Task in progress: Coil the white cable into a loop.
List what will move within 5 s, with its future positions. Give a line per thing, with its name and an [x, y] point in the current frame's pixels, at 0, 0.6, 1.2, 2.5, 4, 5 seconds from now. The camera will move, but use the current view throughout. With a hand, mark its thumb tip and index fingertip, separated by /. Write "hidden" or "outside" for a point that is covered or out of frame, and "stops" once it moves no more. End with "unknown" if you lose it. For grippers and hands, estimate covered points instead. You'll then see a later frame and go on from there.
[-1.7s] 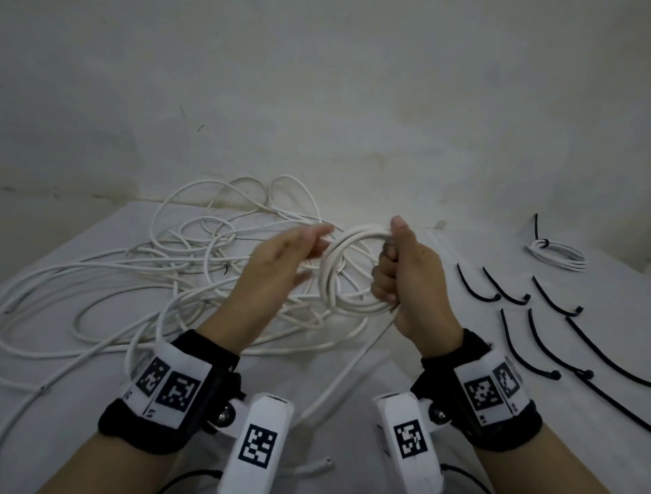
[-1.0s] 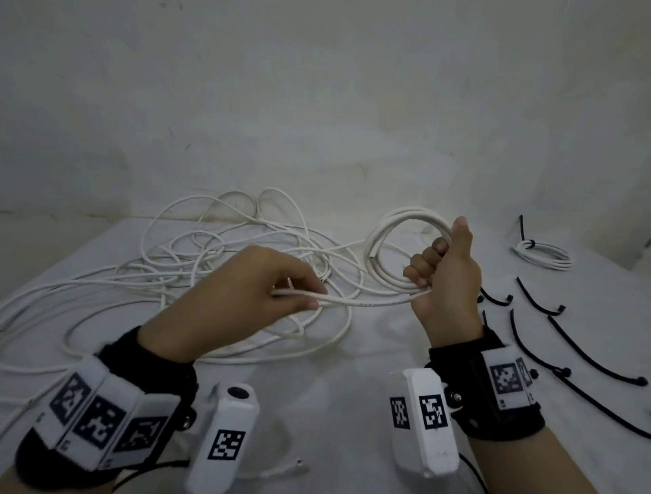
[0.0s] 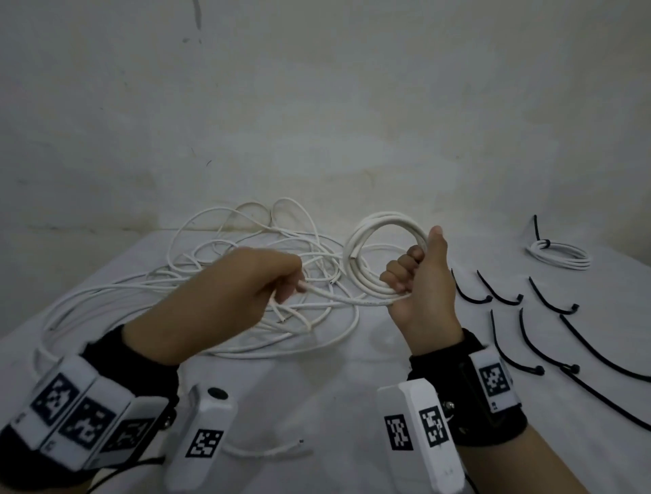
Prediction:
white cable: [384, 256] [371, 259] [353, 266] [338, 280] [313, 276] [314, 275]
left hand: [273, 277]/[284, 297] [313, 210]/[316, 230] [308, 219]/[325, 208] [329, 247]/[344, 242] [287, 235]/[294, 251] [284, 234]/[295, 250]
right hand: [436, 226]/[422, 259] [424, 226]/[410, 260] [404, 230]/[394, 267] [350, 252]/[355, 225] [358, 258]/[361, 286] [348, 265]/[343, 258]

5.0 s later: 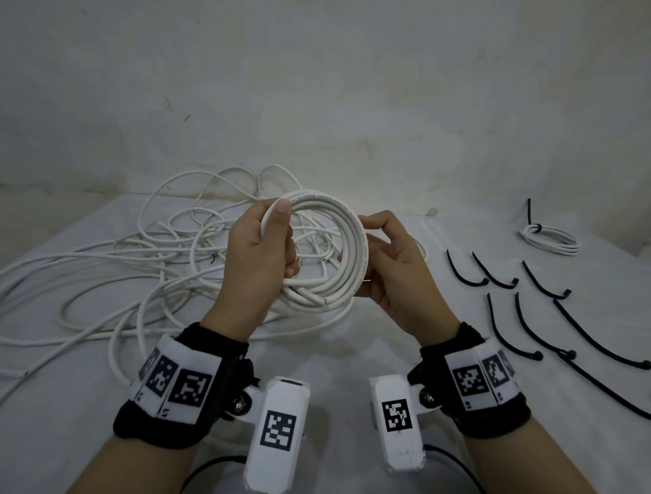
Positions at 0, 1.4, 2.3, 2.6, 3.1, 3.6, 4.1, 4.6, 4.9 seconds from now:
white cable: [316, 251] [341, 254] [355, 264] [354, 265] [364, 253] [351, 257] [345, 245] stops
left hand: [283, 201]/[297, 220] [319, 235]/[338, 220] [326, 243]/[334, 202] [329, 240]/[347, 235] [368, 292]/[336, 193] [349, 255]/[346, 249] [315, 228]/[325, 238] [308, 224]/[320, 232] [304, 222]/[323, 233]
right hand: [354, 240]/[350, 232] [386, 214]/[360, 229] [391, 209]/[369, 219] [395, 208]/[368, 217] [417, 205]/[394, 228] [405, 201]/[371, 209] [342, 268]/[357, 201] [352, 256]/[363, 210] [364, 232]/[356, 216]

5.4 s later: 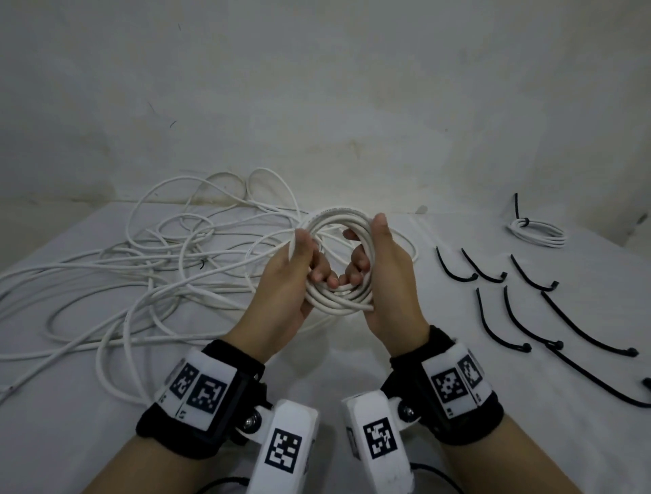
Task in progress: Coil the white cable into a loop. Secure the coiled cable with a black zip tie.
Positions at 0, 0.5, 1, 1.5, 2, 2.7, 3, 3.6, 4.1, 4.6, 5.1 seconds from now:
white cable: [335, 261] [318, 280] [354, 303] [360, 311] [367, 323] [356, 339] [346, 335] [347, 344] [345, 345] [345, 350] [350, 352]
black zip tie: [600, 382] [600, 382] [600, 382] [589, 349] [394, 228] [378, 273] [367, 267] [363, 283] stops
left hand: [301, 226]/[321, 253] [294, 230]/[310, 236] [331, 243]/[347, 260] [339, 251]/[343, 270] [349, 260]/[358, 277] [379, 295]/[382, 290] [360, 281]/[370, 286] [363, 292]/[371, 303] [363, 284]/[368, 303] [369, 284]/[364, 306] [366, 281]/[375, 304]
right hand: [378, 215]/[343, 237] [344, 231]/[323, 256] [547, 330]/[564, 339] [601, 358]/[610, 364] [403, 245]/[388, 248] [372, 279]/[361, 283] [378, 266]/[379, 255] [367, 281]/[361, 279] [369, 276]/[365, 271] [373, 268]/[364, 266] [372, 268]/[364, 258]

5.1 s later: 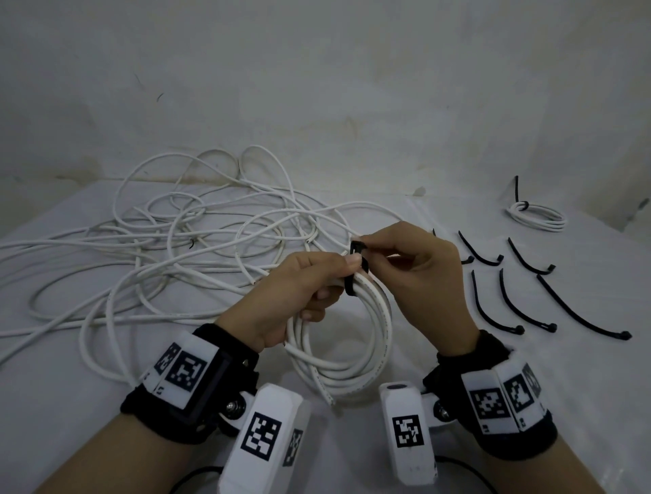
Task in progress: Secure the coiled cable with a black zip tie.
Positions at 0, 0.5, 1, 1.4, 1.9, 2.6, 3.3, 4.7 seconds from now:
white cable: [340, 332] [331, 330] [346, 337] [348, 339] [348, 332] [344, 312] [364, 267] [353, 249]
black zip tie: [354, 264] [348, 271] [360, 270] [376, 262] [369, 261] [346, 228] [367, 187] [340, 172]
left hand: [357, 260]/[367, 283] [361, 264]/[356, 290] [369, 264]/[370, 283] [372, 276]/[365, 270] [369, 275]/[366, 267] [346, 249]/[352, 255] [337, 240]/[363, 257] [333, 259]/[346, 233]
right hand: [364, 247]/[356, 236] [358, 253]/[356, 249] [370, 242]/[372, 248] [400, 222]/[401, 232] [372, 237]/[371, 231] [363, 240]/[365, 232] [396, 221]/[382, 220] [339, 273]/[355, 275]

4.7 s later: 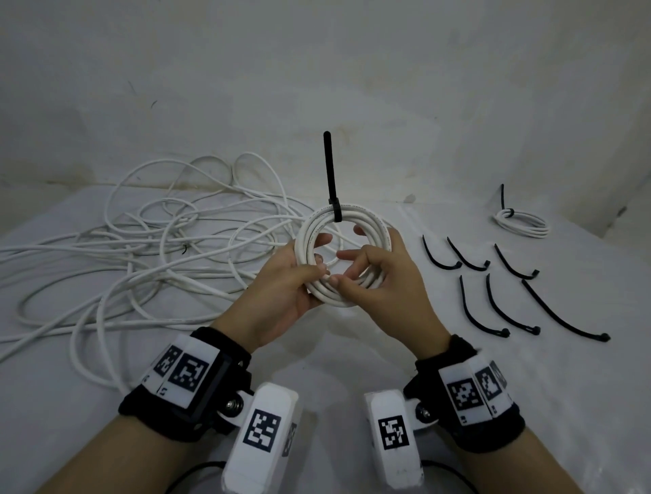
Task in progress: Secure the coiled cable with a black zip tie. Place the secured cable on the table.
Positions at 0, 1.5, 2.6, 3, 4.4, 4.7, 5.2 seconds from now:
white cable: [344, 255] [320, 276] [352, 267] [466, 271] [480, 222] stops
black zip tie: [332, 180] [302, 204] [326, 189] [440, 193] [464, 195] [466, 200] [471, 199]
left hand: [325, 264]/[337, 239] [298, 230]/[314, 224] [324, 223]/[334, 202] [432, 249]/[447, 226] [500, 209]/[463, 214] [495, 227]/[464, 215] [481, 187]/[477, 183]
right hand: [331, 278]/[346, 280] [336, 295]/[331, 253] [368, 224]/[359, 240] [495, 227]/[473, 249] [620, 294]/[607, 284] [620, 294]/[608, 285] [636, 293]/[620, 290]

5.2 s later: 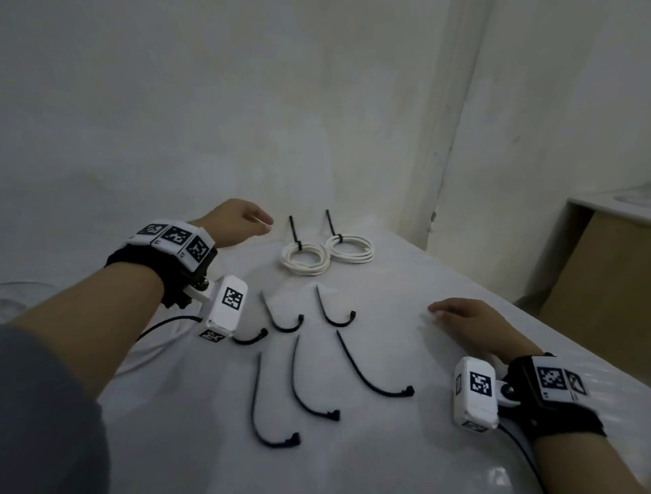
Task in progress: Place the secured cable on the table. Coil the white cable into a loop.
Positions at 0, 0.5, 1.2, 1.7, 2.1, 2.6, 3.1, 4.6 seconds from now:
white cable: [25, 284] [25, 284] outside outside outside outside outside outside
left hand: [273, 229]/[273, 223] [23, 407]/[48, 393] unknown
right hand: [437, 315]/[426, 312] [183, 380]/[175, 382] unknown

